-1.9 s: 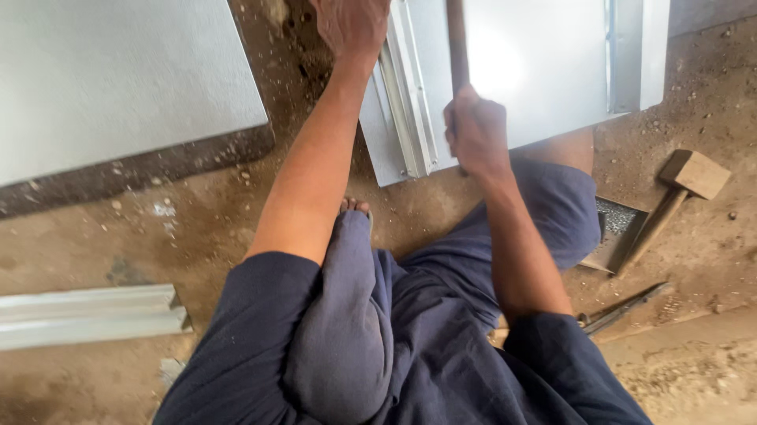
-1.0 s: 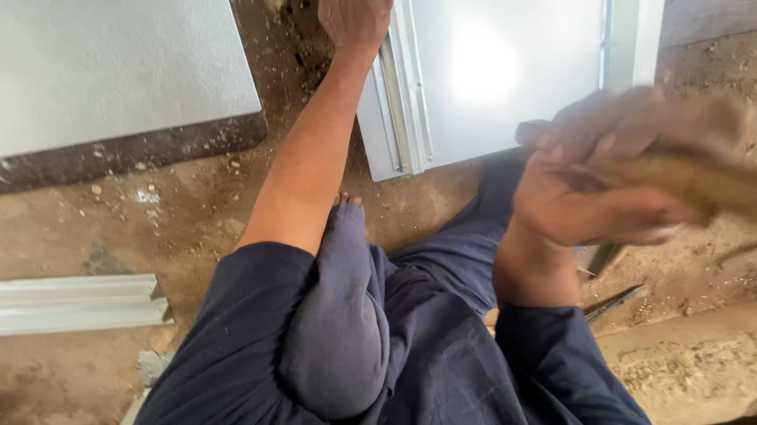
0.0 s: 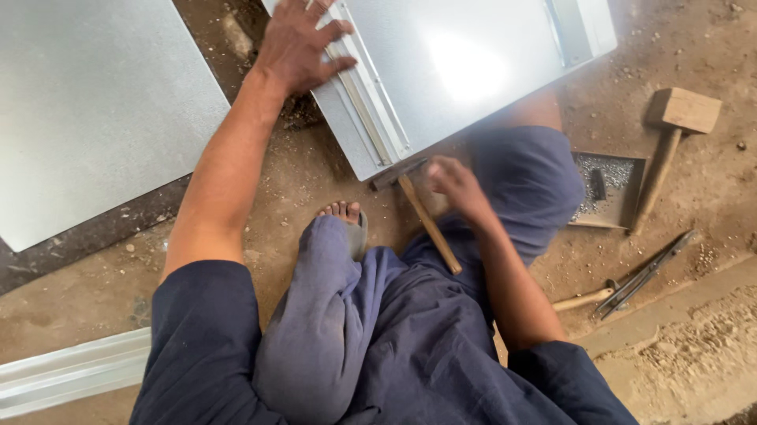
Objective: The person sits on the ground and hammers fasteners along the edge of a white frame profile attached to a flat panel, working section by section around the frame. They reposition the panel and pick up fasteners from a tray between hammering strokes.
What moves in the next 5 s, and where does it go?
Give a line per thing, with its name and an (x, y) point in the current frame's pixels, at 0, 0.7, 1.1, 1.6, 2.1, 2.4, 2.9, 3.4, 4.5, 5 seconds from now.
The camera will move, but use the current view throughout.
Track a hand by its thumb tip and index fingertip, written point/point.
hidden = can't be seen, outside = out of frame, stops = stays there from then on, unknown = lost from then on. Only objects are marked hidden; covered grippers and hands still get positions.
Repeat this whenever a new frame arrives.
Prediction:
metal panel with frame profiles: (455, 59) (309, 78) (252, 109) (250, 111) (247, 123) (244, 124) (242, 112) (255, 128) (272, 122) (247, 129)
square metal tray of rivets: (607, 190) (607, 190) (607, 190) (611, 186) (643, 182) (695, 154) (464, 112) (466, 126) stops
left hand: (362, 71)/(351, 28) (357, 121)/(315, 110) (353, 100)/(331, 98) (339, 139)/(350, 123) (322, 135)/(352, 124) (320, 141)/(350, 127) (324, 137)/(348, 126) (327, 151)/(355, 143) (318, 149)/(356, 139) (308, 143)/(354, 133)
right hand: (431, 171)/(432, 171) (475, 65)/(474, 60) (600, 158)/(595, 163) (574, 199)/(573, 215) (635, 214)/(643, 217) (671, 224)/(657, 241) (472, 148)/(477, 165) (458, 144)/(454, 141) (397, 158)/(397, 153) (393, 131)/(391, 134)

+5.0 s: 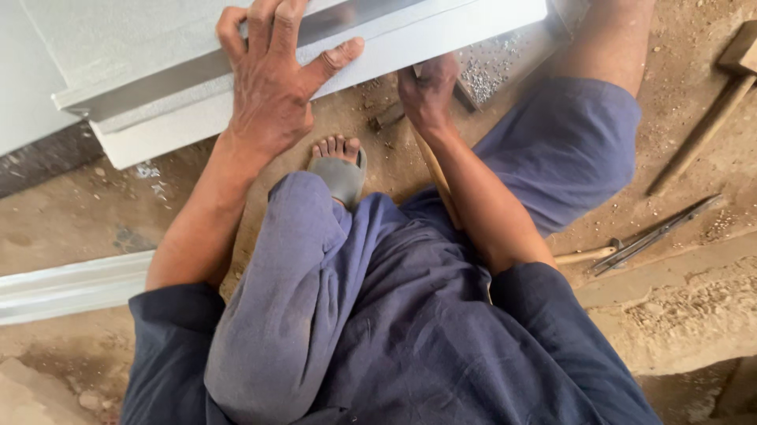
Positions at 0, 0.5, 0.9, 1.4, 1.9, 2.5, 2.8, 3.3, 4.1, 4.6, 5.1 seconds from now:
metal panel with frame profiles: (207, 35) (238, 31) (239, 23) (242, 32) (244, 42) (242, 42) (247, 46) (262, 32) (310, 13) (327, 19) (221, 37)
steel hammer with wooden handle: (429, 161) (422, 140) (447, 95) (427, 77) (416, 85) (426, 83) (619, 252) (421, 156) stops
left hand: (292, 61)/(352, 51) (317, 62)/(359, 53) (310, 62)/(357, 56) (313, 64)/(351, 55) (324, 60)/(350, 51) (322, 69)/(350, 57) (322, 66)/(344, 55) (331, 64)/(364, 53) (364, 49)/(409, 32) (325, 61)/(360, 53) (323, 68)/(359, 51)
right hand: (404, 49)/(401, 53) (422, 162)/(433, 149) (457, 136)/(454, 155) (445, 118)/(446, 132) (435, 124)/(441, 141) (441, 126)/(443, 139) (487, 203)/(485, 179) (421, 180)/(439, 191) (480, 74)/(484, 72) (450, 80)/(450, 74) (400, 54)/(400, 49)

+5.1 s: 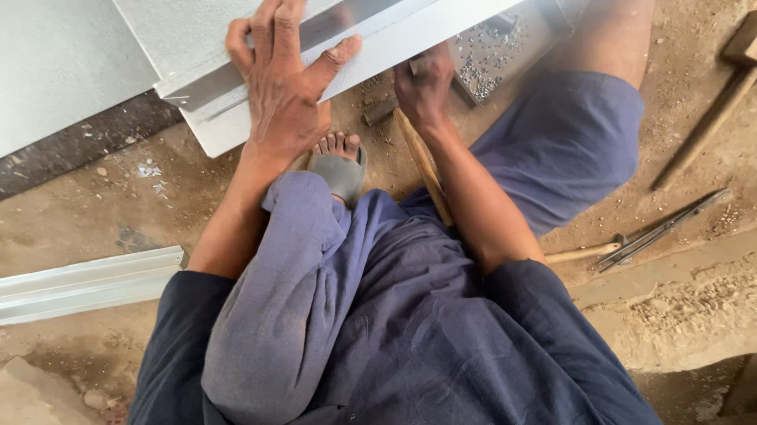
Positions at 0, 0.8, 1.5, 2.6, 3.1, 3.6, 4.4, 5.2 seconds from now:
metal panel with frame profiles: (219, 35) (271, 25) (282, 32) (323, 7) (342, 22) outside outside (230, 32)
steel hammer with wooden handle: (421, 159) (439, 134) (425, 79) (450, 64) (452, 106) (421, 146) stops
left hand: (322, 65)/(358, 48) (324, 63)/(362, 55) (330, 67)/(363, 50) (339, 64)/(361, 54) (331, 62)/(358, 48) outside (258, 74)/(278, 77) (359, 53)/(391, 27)
right hand: (400, 50)/(400, 45) (450, 162)/(448, 176) (442, 124)/(447, 133) (459, 115)/(456, 127) (457, 148)/(457, 176) (412, 98)/(421, 78) outside (475, 81)/(477, 78)

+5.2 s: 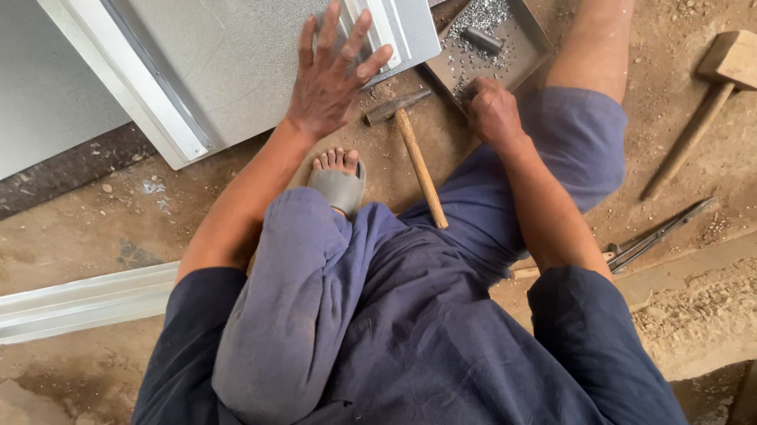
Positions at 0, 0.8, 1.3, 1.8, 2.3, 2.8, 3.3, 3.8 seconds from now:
metal panel with frame profiles: (237, 57) (219, 23) (184, 35) (231, 32) (235, 53) (229, 44) (242, 61) (235, 47)
steel hammer with wooden handle: (418, 159) (418, 159) (418, 159) (445, 162) (430, 43) (435, 31) (441, 40) (433, 22)
left hand: (356, 74)/(386, 51) (339, 74)/(392, 64) (328, 55)/(373, 8) (341, 81)/(390, 70) (364, 87)/(397, 73) stops
right hand: (466, 98)/(468, 96) (409, 109)/(409, 101) (412, 8)/outside (447, 196)/(442, 187) (437, 92)/(439, 108) (442, 93)/(438, 99) (439, 89)/(439, 108) (440, 88)/(438, 98)

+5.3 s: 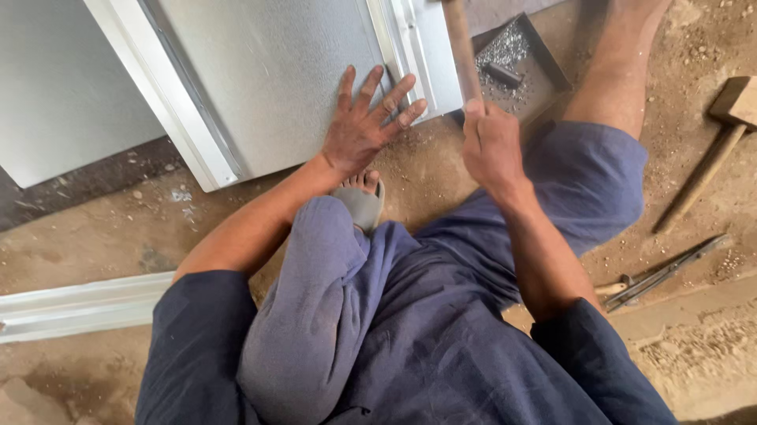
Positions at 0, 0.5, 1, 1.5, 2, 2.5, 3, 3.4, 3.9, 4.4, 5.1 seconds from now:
metal panel with frame profiles: (274, 71) (287, 97) (277, 73) (287, 96) (280, 89) (283, 87) (282, 87) (283, 79) (295, 88) (222, 100) (218, 104)
steel hammer with wooden handle: (462, 53) (479, 100) (454, 60) (500, 106) (465, 192) (445, 191) stops
left hand: (391, 115)/(424, 105) (391, 122)/(424, 104) (390, 110)/(424, 103) (391, 113)/(426, 105) (379, 108)/(420, 108) (375, 121)/(415, 110) (379, 122)/(415, 109) (379, 121)/(399, 116) (394, 123)/(413, 117) (382, 80)/(426, 58) (368, 81)/(414, 63)
right hand: (470, 112)/(465, 129) (462, 126)/(459, 135) (465, 111)/(459, 137) (463, 128)/(458, 151) (445, 210)/(455, 223) (495, 117)/(497, 112) (483, 90)/(483, 89) (498, 103)/(491, 113) (431, 150)/(431, 141) (405, 96)/(402, 88) (411, 52)/(412, 49)

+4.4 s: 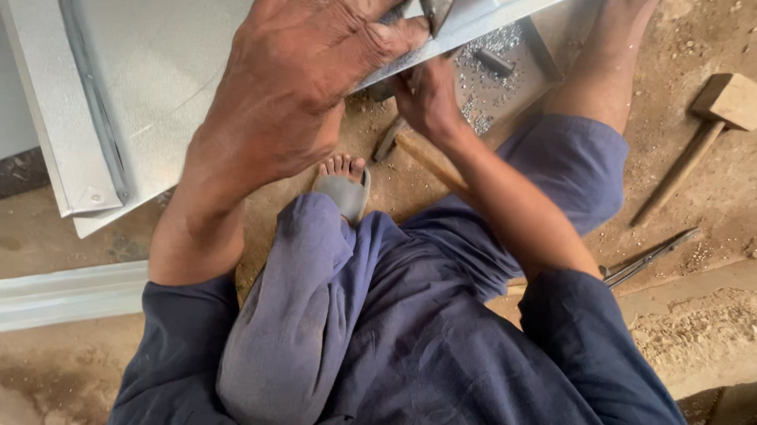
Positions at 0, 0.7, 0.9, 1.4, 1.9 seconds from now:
metal panel with frame profiles: (177, 77) (175, 81) (276, 75) stops
steel hammer with wooden handle: (428, 159) (428, 159) (428, 159) (449, 182) (417, 60)
left hand: (364, 61)/(413, 37) (349, 61)/(400, 43) (375, 104)/(415, 95) (380, 113)/(406, 112) (390, 119)/(408, 110)
right hand: (391, 79)/(387, 71) (398, 32)/(399, 29) (425, 116)/(433, 99) (460, 210)/(456, 211) (436, 113)/(444, 134)

